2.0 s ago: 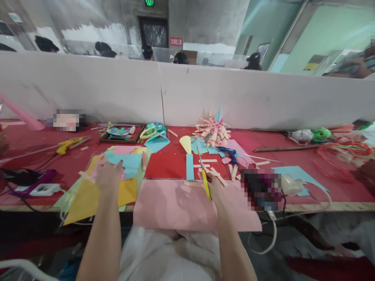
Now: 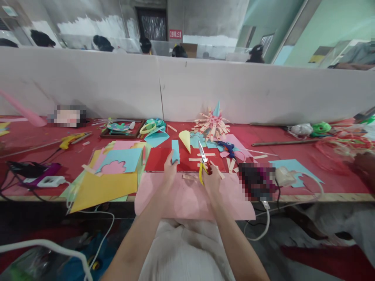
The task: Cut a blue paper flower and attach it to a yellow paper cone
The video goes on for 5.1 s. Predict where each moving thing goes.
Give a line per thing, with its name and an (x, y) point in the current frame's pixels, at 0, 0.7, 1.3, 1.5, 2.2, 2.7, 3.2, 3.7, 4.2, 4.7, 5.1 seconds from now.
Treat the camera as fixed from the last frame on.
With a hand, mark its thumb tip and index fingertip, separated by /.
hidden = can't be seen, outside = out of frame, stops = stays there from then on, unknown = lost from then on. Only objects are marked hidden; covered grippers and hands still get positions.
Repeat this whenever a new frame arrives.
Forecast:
scissors with yellow and red handles: (204, 161) (202, 161) (218, 160) (227, 161) (233, 160) (223, 159) (210, 162) (202, 168) stops
blue paper strip: (175, 151) (166, 153) (164, 157) stops
bunch of pale pink paper strips: (191, 178) (191, 178) (198, 174) (203, 174) (215, 165) (214, 156) (199, 158) stops
left hand: (177, 162)/(175, 149) (166, 164)/(168, 154) (193, 172)/(193, 170) (195, 178)/(195, 177) (207, 170)/(205, 170) (201, 157)/(203, 154) (185, 160)/(188, 156) (184, 160)/(188, 157) (183, 159)/(187, 157) (183, 155)/(187, 153) (182, 154)/(186, 154)
right hand: (203, 167)/(205, 165) (203, 167)/(204, 165) (219, 169)/(220, 166) (224, 169)/(225, 167) (225, 168)/(227, 166) (219, 169)/(220, 165) (216, 170)/(220, 165) (220, 167)/(219, 169) (192, 150)/(194, 147) (188, 150)/(189, 150) (188, 150)/(190, 150)

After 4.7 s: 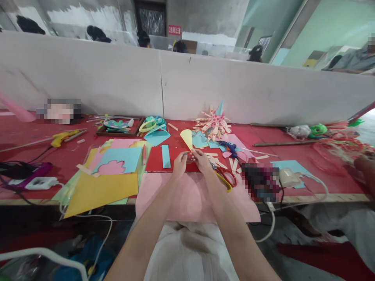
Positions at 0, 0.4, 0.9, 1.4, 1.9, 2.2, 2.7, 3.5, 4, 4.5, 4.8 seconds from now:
yellow paper cone: (187, 138) (187, 138) (187, 138) (187, 138) (176, 137) (156, 141) (152, 144) stops
left hand: (186, 154)/(190, 152) (185, 154)/(189, 153) (185, 153)/(189, 153) (185, 153)/(188, 154) (184, 153)/(187, 154) (177, 151)/(184, 152) (173, 152)/(182, 148) stops
right hand: (191, 150)/(192, 150) (191, 150)/(193, 150) (192, 151)/(193, 149) (191, 149)/(192, 149) (183, 144)/(184, 142) (179, 145)/(178, 143) (192, 144)/(191, 143) (205, 144)/(210, 143) (204, 144)/(206, 143) (194, 145)/(200, 143) (198, 144)/(197, 144)

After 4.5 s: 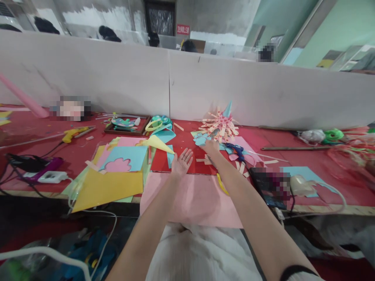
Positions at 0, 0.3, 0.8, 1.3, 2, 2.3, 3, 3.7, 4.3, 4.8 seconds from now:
blue paper flower: (202, 140) (203, 138) (195, 140) (196, 152) (195, 153) (195, 152) (197, 150) (195, 150) (201, 153) (207, 159)
left hand: (176, 152)/(186, 147) (176, 152)/(186, 148) (181, 150)/(185, 148) (187, 153)/(187, 153) (185, 151)/(186, 150) (187, 152)/(187, 151) (190, 152)/(187, 151) (187, 151)/(185, 151) (194, 156)/(193, 152) (197, 161)/(197, 156)
right hand: (200, 145)/(205, 144) (204, 144)/(203, 145) (206, 147)/(204, 147) (217, 156)/(219, 164) (218, 156)/(222, 171) (212, 156)/(213, 165) (207, 156)/(206, 156) (209, 155)/(206, 161) (214, 155)/(211, 160) (216, 155)/(212, 155)

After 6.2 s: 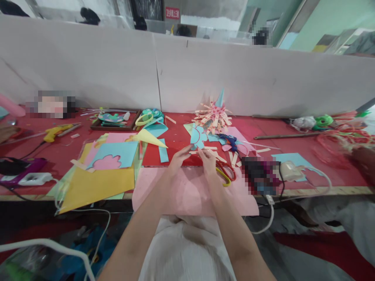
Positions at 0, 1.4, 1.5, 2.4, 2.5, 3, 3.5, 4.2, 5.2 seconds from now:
blue paper flower: (198, 137) (187, 146) (187, 146) (188, 145) (188, 144) (188, 146) (191, 146) (189, 147) (189, 153)
left hand: (191, 155)/(193, 146) (190, 149)/(188, 153) (188, 149)/(187, 152) (186, 147)/(184, 150) (185, 146)/(183, 150) (190, 152)/(191, 155) (179, 143)/(182, 150) (181, 147)/(182, 150) (183, 148)/(183, 152)
right hand: (199, 149)/(197, 152) (195, 151)/(193, 154) (195, 151)/(193, 154) (199, 149)/(197, 151) (197, 150)/(196, 152) (193, 152)/(191, 156) (195, 150)/(193, 155) stops

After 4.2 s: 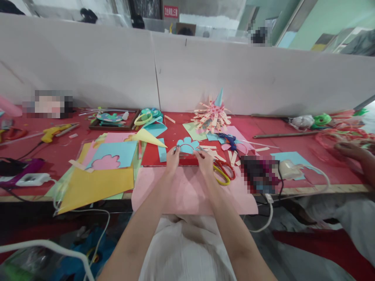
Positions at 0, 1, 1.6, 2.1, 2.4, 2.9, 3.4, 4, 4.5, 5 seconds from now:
scissors with yellow and red handles: (216, 164) (216, 164) (216, 164) (216, 164) (216, 164) (216, 164) (216, 164) (213, 161) (220, 152) (207, 150)
left hand: (180, 146)/(181, 149) (183, 148)/(182, 152) (182, 145)/(182, 150) (184, 146)/(183, 151) (185, 146)/(186, 149) (189, 150)/(189, 149) (185, 148)/(188, 151) stops
right hand: (195, 150)/(193, 154) (194, 151)/(193, 154) (195, 150)/(194, 155) (197, 149)/(197, 154) (198, 148)/(197, 153) (196, 149)/(195, 154) (208, 152)/(205, 147) (213, 167)/(219, 161) (221, 159)/(228, 157) (209, 158)/(216, 153)

